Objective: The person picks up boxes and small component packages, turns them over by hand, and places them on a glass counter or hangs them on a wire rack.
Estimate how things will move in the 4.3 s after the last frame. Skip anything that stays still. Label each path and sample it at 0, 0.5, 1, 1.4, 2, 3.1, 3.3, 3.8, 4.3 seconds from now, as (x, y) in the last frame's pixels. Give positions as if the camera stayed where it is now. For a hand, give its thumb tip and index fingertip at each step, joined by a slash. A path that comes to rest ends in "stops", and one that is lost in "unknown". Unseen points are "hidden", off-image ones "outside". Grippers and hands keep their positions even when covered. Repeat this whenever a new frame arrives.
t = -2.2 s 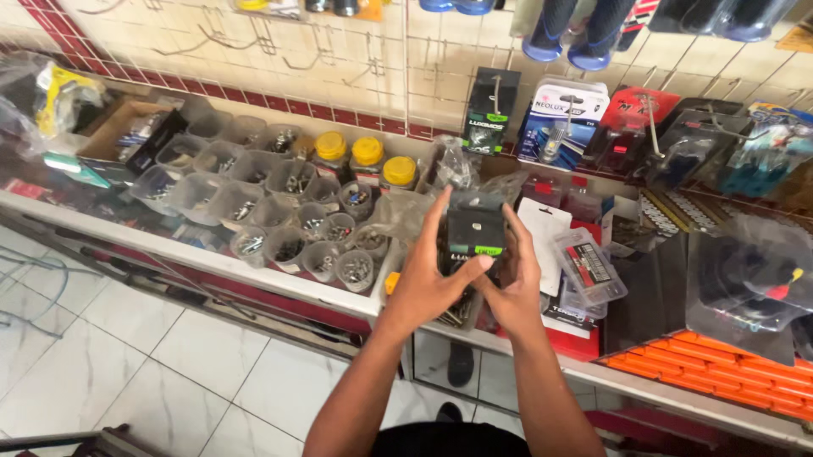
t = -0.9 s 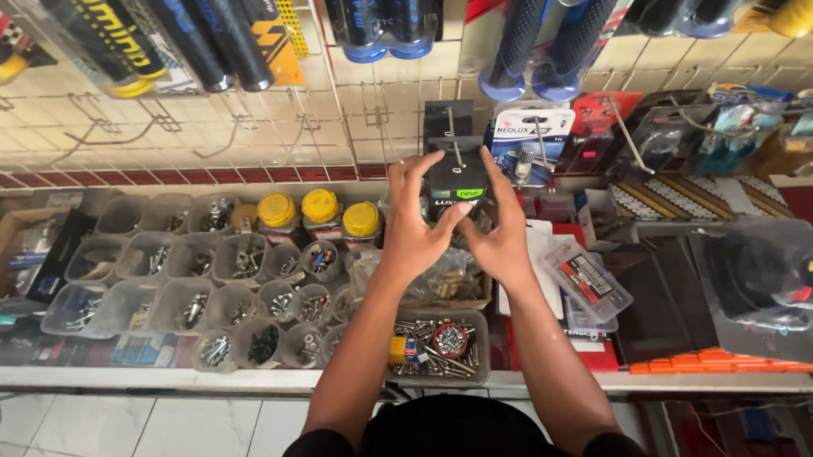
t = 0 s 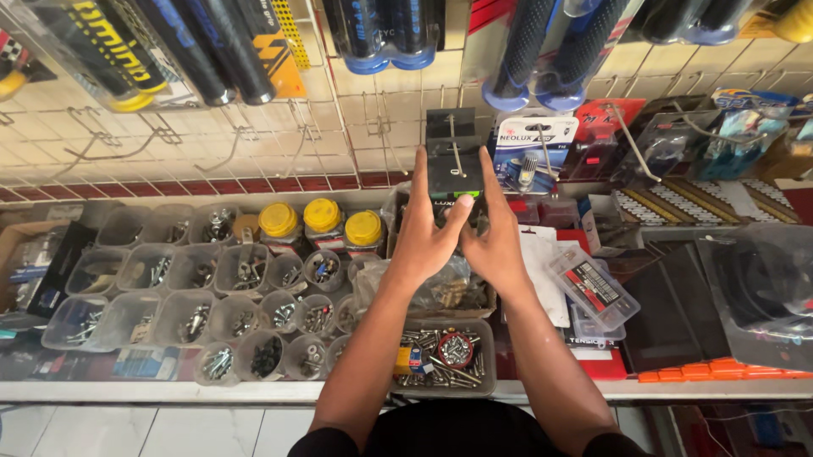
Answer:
left hand: (467, 200)/(420, 149) (453, 187)/(420, 148) (448, 197)/(418, 165) (449, 232)/(404, 196) (479, 284)/(428, 246) outside outside outside outside
right hand: (458, 217)/(486, 147) (457, 217)/(481, 147) (451, 225)/(475, 166) (450, 245)/(479, 192) (481, 308)/(495, 255) outside outside outside outside

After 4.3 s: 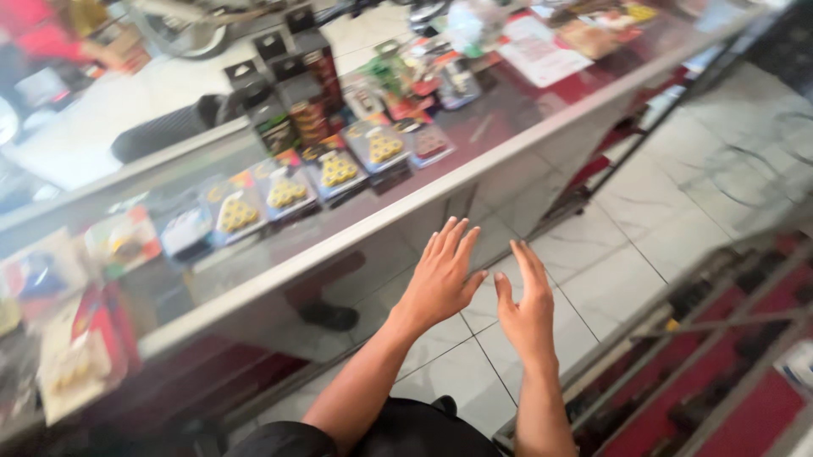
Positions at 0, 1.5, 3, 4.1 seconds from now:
black and green Luximos box: (271, 123) (271, 123) (300, 95) (321, 120)
left hand: (484, 276)/(474, 229) (328, 183)/(307, 150) (305, 140)/(267, 81) (327, 154)/(308, 119)
right hand: (500, 273)/(515, 240) (336, 185)/(334, 159) (315, 131)/(293, 111) (334, 164)/(332, 118)

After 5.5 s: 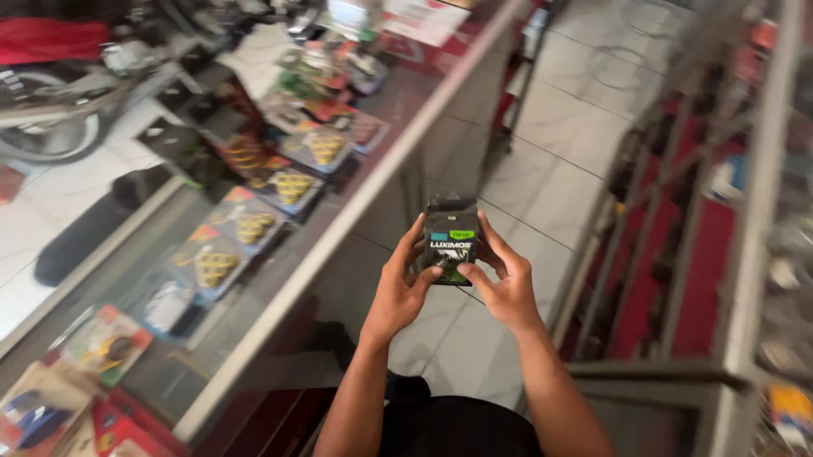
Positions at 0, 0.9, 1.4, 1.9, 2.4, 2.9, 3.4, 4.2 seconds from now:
black and green Luximos box: (451, 244) (667, 359) (680, 324) (685, 323) (736, 342) outside outside outside
left hand: (440, 272)/(421, 217) (646, 381)/(661, 328) (671, 344)/(671, 299) (693, 304)/(683, 282) (747, 332)/(782, 291) outside outside outside
right hand: (460, 266)/(483, 213) (670, 392)/(710, 371) (695, 360)/(736, 344) (695, 349)/(732, 339) (741, 359)/outside outside outside outside

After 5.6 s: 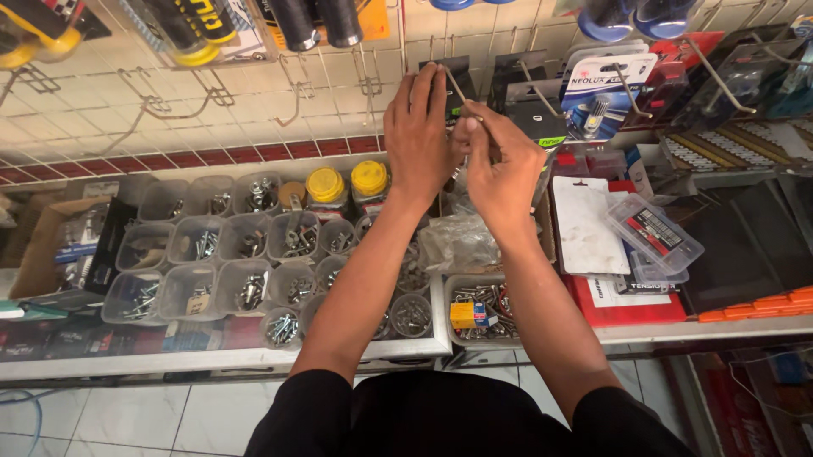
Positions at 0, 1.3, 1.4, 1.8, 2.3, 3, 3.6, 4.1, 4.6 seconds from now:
left hand: (461, 119)/(439, 68) (430, 150)/(417, 94) (425, 165)/(415, 108) (422, 209)/(412, 159) (426, 293)/(402, 256) outside outside outside unknown
right hand: (477, 121)/(471, 103) (446, 168)/(439, 135) (445, 172)/(437, 141) (440, 208)/(429, 175) (446, 300)/(427, 266) outside outside outside unknown

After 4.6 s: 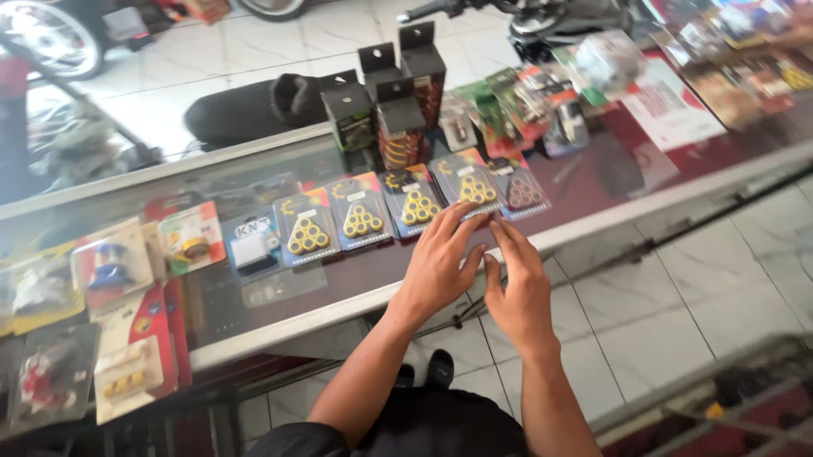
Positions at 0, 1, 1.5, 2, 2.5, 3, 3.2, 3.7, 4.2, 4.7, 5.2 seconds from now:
black and green Luximos box: (349, 114) (349, 114) (358, 109) (352, 128) (363, 152) (366, 179) (370, 191) (466, 246) (661, 369) outside outside
left hand: (481, 249)/(484, 213) (370, 146)/(335, 95) (363, 139)/(346, 89) (365, 166)/(328, 118) (376, 192)/(355, 144) (386, 220)/(371, 164) (397, 235)/(379, 179) (467, 277)/(466, 218) (592, 372)/(637, 317) outside outside
right hand: (490, 256)/(495, 221) (382, 178)/(374, 143) (376, 171)/(370, 135) (367, 178)/(396, 106) (379, 189)/(401, 130) (389, 216)/(400, 169) (400, 232)/(413, 187) (460, 274)/(497, 240) (593, 365)/(658, 350) outside outside

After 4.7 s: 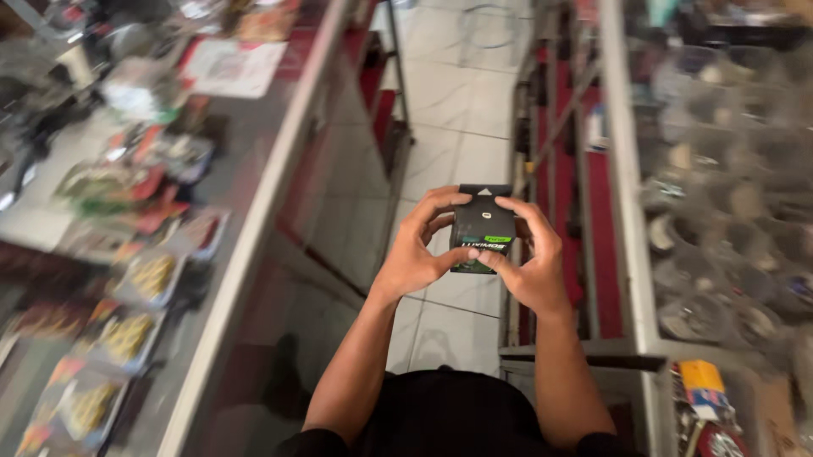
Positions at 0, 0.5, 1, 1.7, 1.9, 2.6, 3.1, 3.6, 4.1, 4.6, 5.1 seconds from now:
black and green Luximos box: (484, 231) (594, 274) (709, 337) outside outside outside outside outside outside outside outside
left hand: (477, 255)/(471, 199) (576, 293)/(591, 243) (683, 350)/(726, 302) outside outside outside outside outside outside outside outside
right hand: (475, 251)/(497, 203) (574, 291)/(620, 259) (668, 346)/(748, 338) outside outside outside outside outside outside outside outside

